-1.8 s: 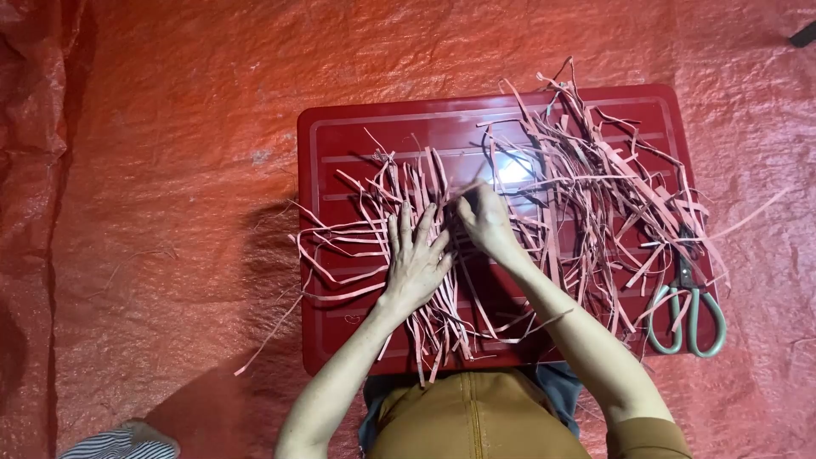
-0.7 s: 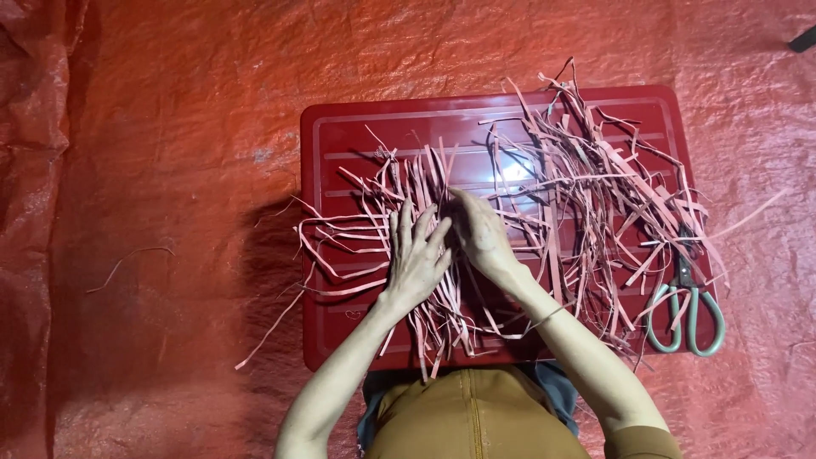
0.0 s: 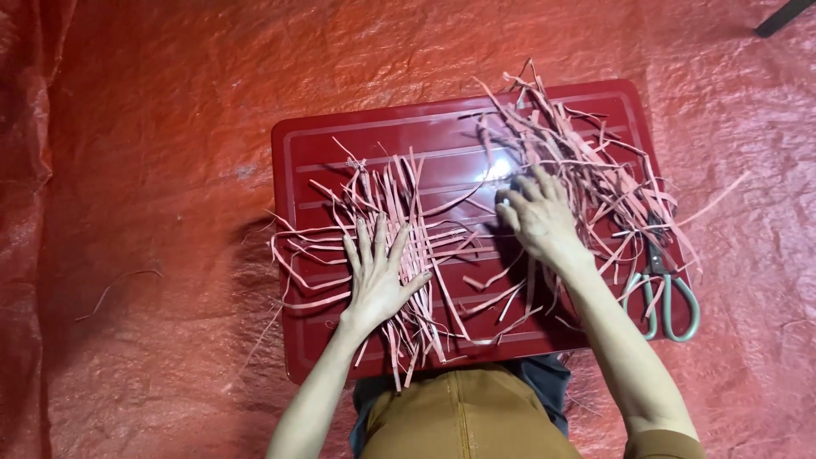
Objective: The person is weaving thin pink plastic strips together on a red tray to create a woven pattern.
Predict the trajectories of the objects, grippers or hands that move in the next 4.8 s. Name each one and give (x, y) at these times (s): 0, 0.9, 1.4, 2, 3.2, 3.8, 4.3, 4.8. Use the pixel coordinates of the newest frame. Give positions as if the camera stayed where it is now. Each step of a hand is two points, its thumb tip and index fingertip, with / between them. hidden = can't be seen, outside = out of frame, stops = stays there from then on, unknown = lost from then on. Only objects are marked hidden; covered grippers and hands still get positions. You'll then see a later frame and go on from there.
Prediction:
left hand: (430, 275)/(406, 224) (394, 260)/(357, 223) (395, 261)/(364, 222) (397, 262)/(368, 225) stops
right hand: (496, 210)/(498, 196) (411, 243)/(408, 222) (396, 256)/(398, 223) (400, 256)/(396, 221) (423, 242)/(426, 216) (421, 264)/(417, 235) (433, 265)/(417, 238) (435, 267)/(423, 239)

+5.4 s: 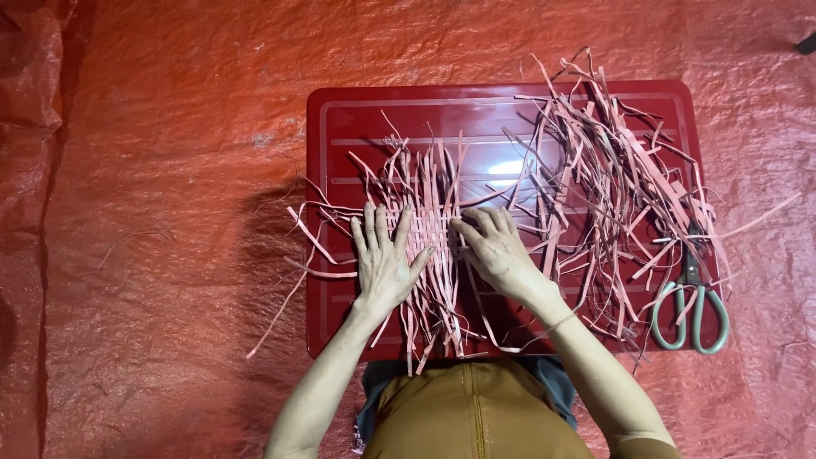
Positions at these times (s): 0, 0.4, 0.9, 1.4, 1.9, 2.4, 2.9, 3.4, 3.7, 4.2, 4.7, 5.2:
left hand: (434, 250)/(409, 207) (434, 250)/(409, 207) (435, 250)/(406, 209) (435, 249)/(406, 208) (437, 250)/(406, 208) (374, 237)/(376, 217) (393, 252)/(377, 218) (392, 251)/(383, 213) (392, 250)/(383, 215) (403, 234)/(385, 203) stops
right hand: (466, 255)/(453, 222) (470, 254)/(456, 224) (469, 251)/(453, 220) (469, 249)/(453, 220) (468, 247)/(453, 220) (465, 261)/(452, 228) (450, 261)/(448, 224) (452, 259)/(447, 223) (453, 258)/(448, 222) (424, 246)/(431, 208) (424, 244)/(430, 204) (422, 241)/(430, 202)

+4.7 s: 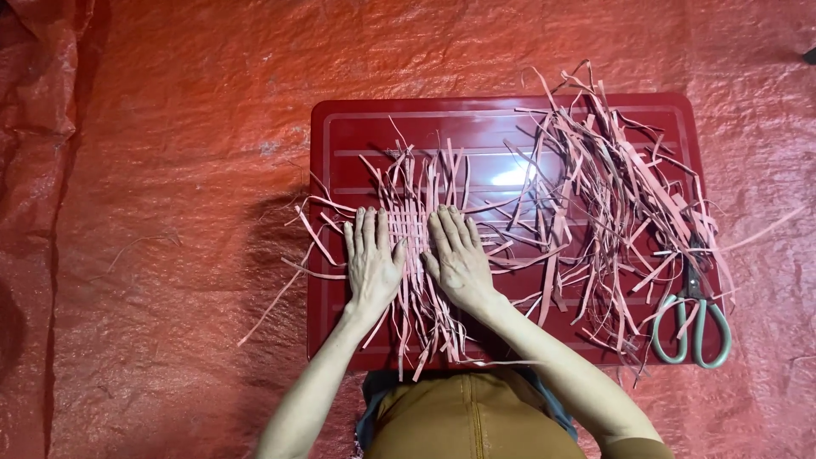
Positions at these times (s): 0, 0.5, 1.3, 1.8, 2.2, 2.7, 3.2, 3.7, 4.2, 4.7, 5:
left hand: (404, 242)/(383, 213) (403, 241)/(387, 211) (404, 241)/(385, 212) (405, 242)/(386, 213) (404, 242)/(385, 213) (405, 242)/(383, 214) (406, 242)/(383, 214) (405, 243)/(384, 219) (378, 244)/(383, 222) (397, 254)/(385, 230) (397, 254)/(386, 224)
right hand: (424, 255)/(431, 216) (423, 252)/(430, 214) (441, 243)/(454, 208) (443, 242)/(458, 209) (442, 242)/(450, 206) (442, 243)/(442, 210) (442, 243)/(440, 214) (442, 246)/(440, 218) (461, 244)/(452, 216) (432, 254)/(435, 226) (434, 257)/(431, 222)

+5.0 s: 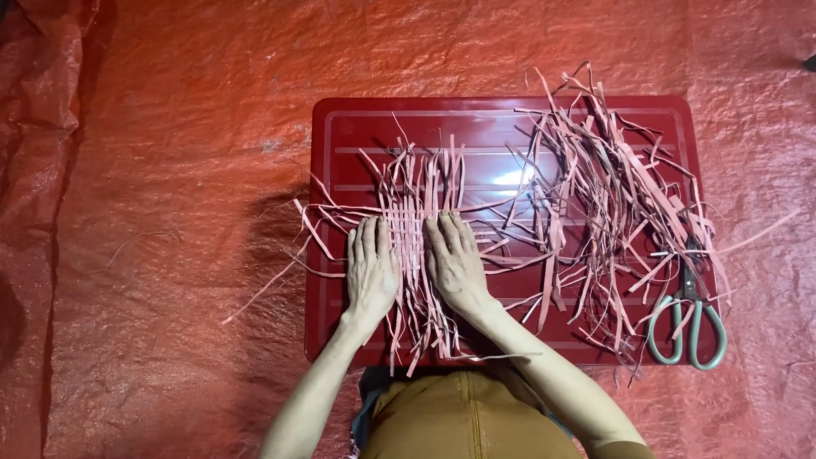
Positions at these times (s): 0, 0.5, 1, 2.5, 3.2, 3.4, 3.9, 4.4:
left hand: (394, 252)/(384, 222) (394, 250)/(384, 220) (393, 250)/(384, 223) (383, 277)/(387, 256) (383, 271)/(386, 256) stops
right hand: (431, 255)/(429, 220) (429, 253)/(428, 222) (429, 253)/(428, 221) (446, 272)/(441, 248) (446, 277)/(432, 250) (446, 279)/(433, 249) (448, 271)/(433, 249) (449, 266)/(435, 248)

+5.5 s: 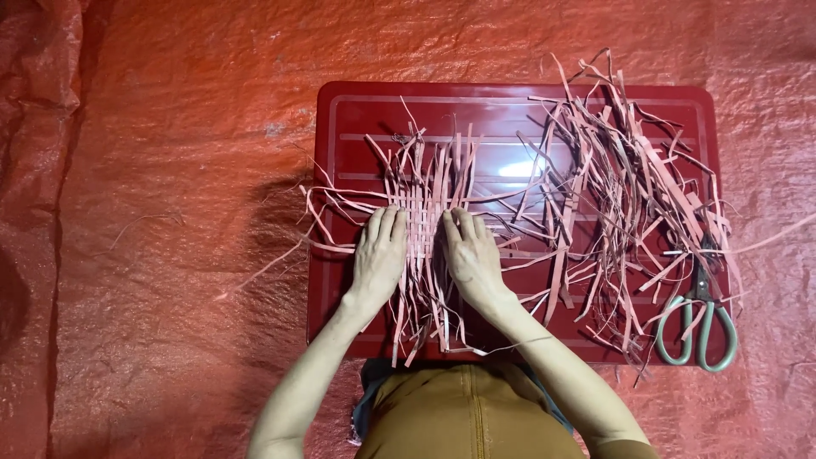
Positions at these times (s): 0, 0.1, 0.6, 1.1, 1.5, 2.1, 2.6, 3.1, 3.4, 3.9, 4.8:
left hand: (404, 237)/(403, 215) (403, 238)/(403, 215) (403, 240)/(400, 214) (392, 241)/(394, 213) (427, 247)/(438, 223) (428, 229)/(449, 200) stops
right hand: (448, 248)/(448, 219) (448, 247)/(447, 219) (448, 247)/(447, 218) (526, 224)/(523, 197) (466, 243)/(471, 223) (475, 248)/(465, 219) (466, 236)/(461, 209) (464, 240)/(459, 212) (463, 243)/(456, 211) (472, 237)/(472, 208) (458, 242)/(461, 213)

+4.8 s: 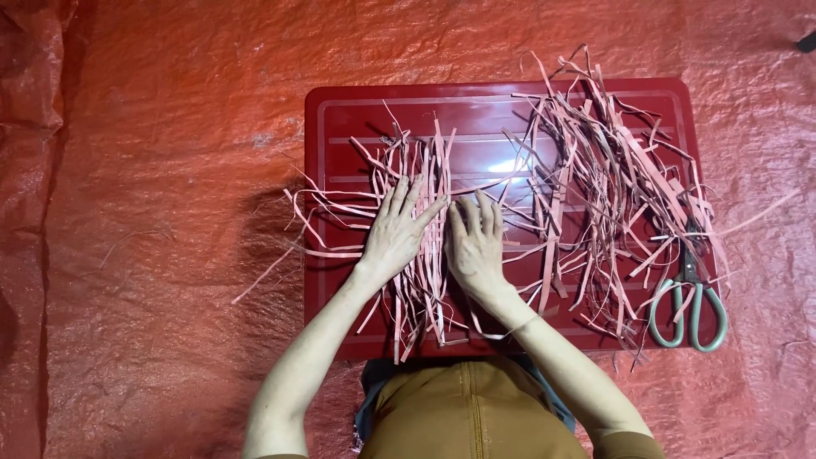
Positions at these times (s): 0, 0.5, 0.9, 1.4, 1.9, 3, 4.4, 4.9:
left hand: (423, 229)/(444, 198) (421, 225)/(446, 193) (393, 259)/(400, 211) (374, 246)/(376, 217) (385, 245)/(383, 213) (386, 246)/(387, 213) (395, 232)/(399, 202) (394, 232)/(400, 203)
right hand: (450, 238)/(451, 209) (483, 236)/(473, 207) (458, 256)/(454, 222) (444, 254)/(442, 213) (417, 251)/(414, 211) stops

